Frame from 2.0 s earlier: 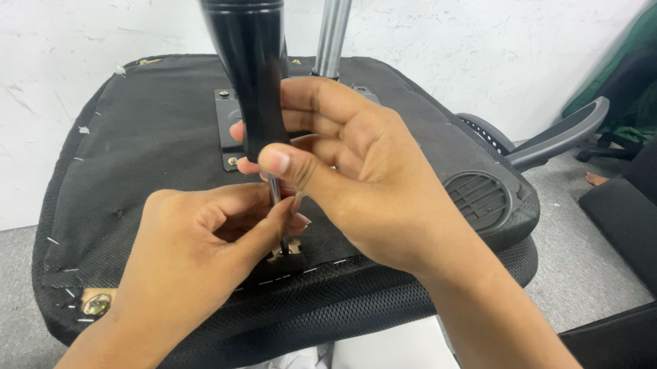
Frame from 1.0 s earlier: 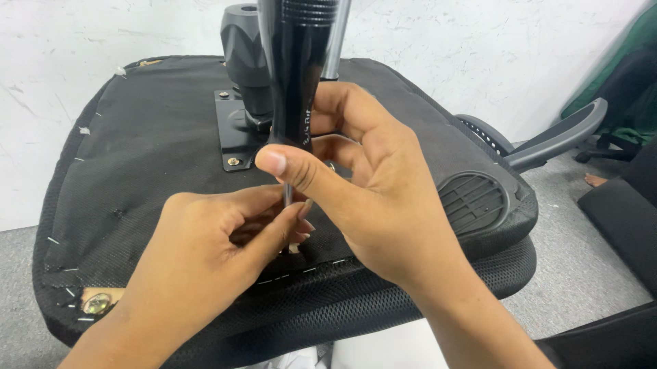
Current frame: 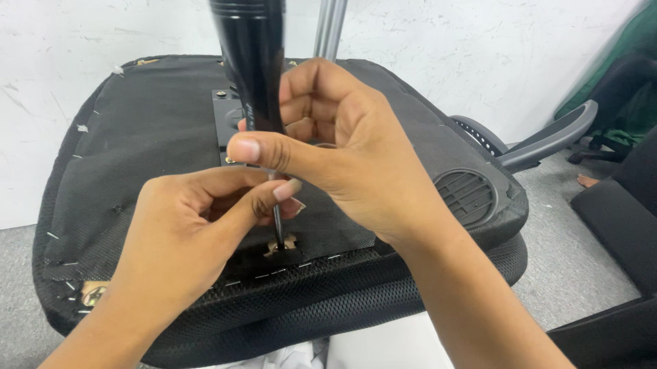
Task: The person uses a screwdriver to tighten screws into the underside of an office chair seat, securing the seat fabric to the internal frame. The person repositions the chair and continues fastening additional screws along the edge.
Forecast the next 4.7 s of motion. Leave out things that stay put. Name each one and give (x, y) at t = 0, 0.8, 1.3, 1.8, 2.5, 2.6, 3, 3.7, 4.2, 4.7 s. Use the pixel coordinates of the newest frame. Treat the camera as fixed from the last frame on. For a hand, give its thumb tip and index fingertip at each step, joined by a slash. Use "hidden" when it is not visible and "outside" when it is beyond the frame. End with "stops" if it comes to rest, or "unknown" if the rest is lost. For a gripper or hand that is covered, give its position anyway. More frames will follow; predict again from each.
black-handled screwdriver: (262, 106) (260, 105) (264, 109) (268, 112) (260, 110) (261, 111) (257, 112) (275, 115) (273, 113) (271, 111)
left hand: (280, 191)/(291, 189) (279, 193)/(294, 195) (279, 193)/(276, 182) (278, 194)/(285, 189) (280, 197)/(295, 197) (278, 198)/(294, 202) (283, 197)/(290, 195) (282, 197)/(297, 202) (293, 207)/(295, 199) (293, 206)/(292, 210)
right hand: (248, 144)/(273, 114) (264, 131)/(255, 79) (253, 130)/(248, 93) (250, 143)/(257, 93) (248, 149)/(239, 112) (244, 160)/(249, 121) (252, 143)/(249, 116) (252, 154)/(283, 122) (271, 137)/(253, 112) (258, 148)/(269, 111)

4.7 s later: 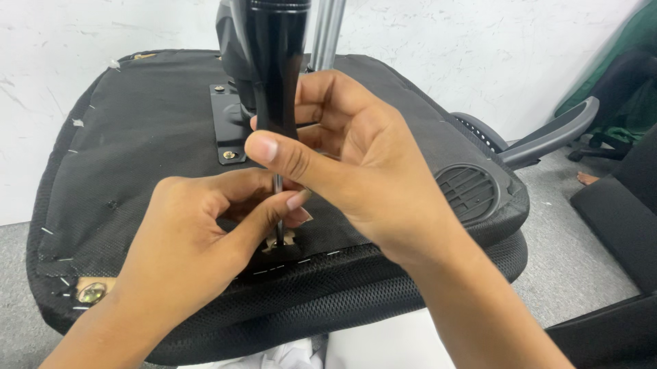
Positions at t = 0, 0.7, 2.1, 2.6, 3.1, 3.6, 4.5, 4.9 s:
black-handled screwdriver: (275, 105) (278, 107) (285, 109) (280, 105) (276, 104) (287, 106) (292, 111) (288, 104)
left hand: (295, 201)/(293, 206) (291, 200)/(297, 206) (288, 205)/(286, 193) (288, 206)/(290, 201) (286, 205)/(294, 203) (289, 210)/(287, 209) (292, 208)/(299, 207) (286, 200)/(291, 194)
right hand: (264, 141)/(273, 104) (254, 146)/(283, 108) (272, 137)/(278, 103) (249, 147)/(297, 110) (258, 131)/(245, 90) (262, 153)/(291, 119) (277, 141)/(317, 127) (272, 126)/(282, 103)

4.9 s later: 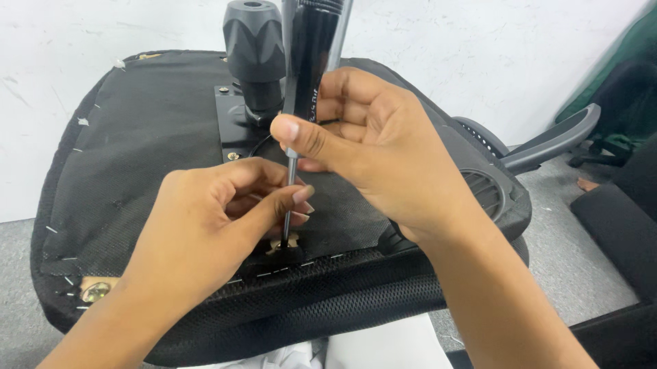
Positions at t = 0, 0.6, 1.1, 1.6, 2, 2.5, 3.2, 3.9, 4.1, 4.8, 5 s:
left hand: (296, 196)/(300, 192) (299, 198)/(309, 188) (302, 203)/(304, 209) (305, 206)/(305, 193) (304, 205)/(306, 203) (303, 204)/(306, 198) (307, 214)/(300, 209) (301, 212)/(308, 212) (298, 213)/(308, 213) (305, 209)/(302, 213) (304, 209)/(305, 215)
right hand: (289, 123)/(296, 102) (295, 131)/(301, 101) (298, 111)/(278, 83) (281, 127)/(300, 90) (290, 96)/(279, 76) (284, 126)/(291, 92) (285, 133)/(283, 96) (284, 124)/(267, 98) (277, 141)/(274, 113) (294, 113)/(271, 86) (292, 133)/(280, 101)

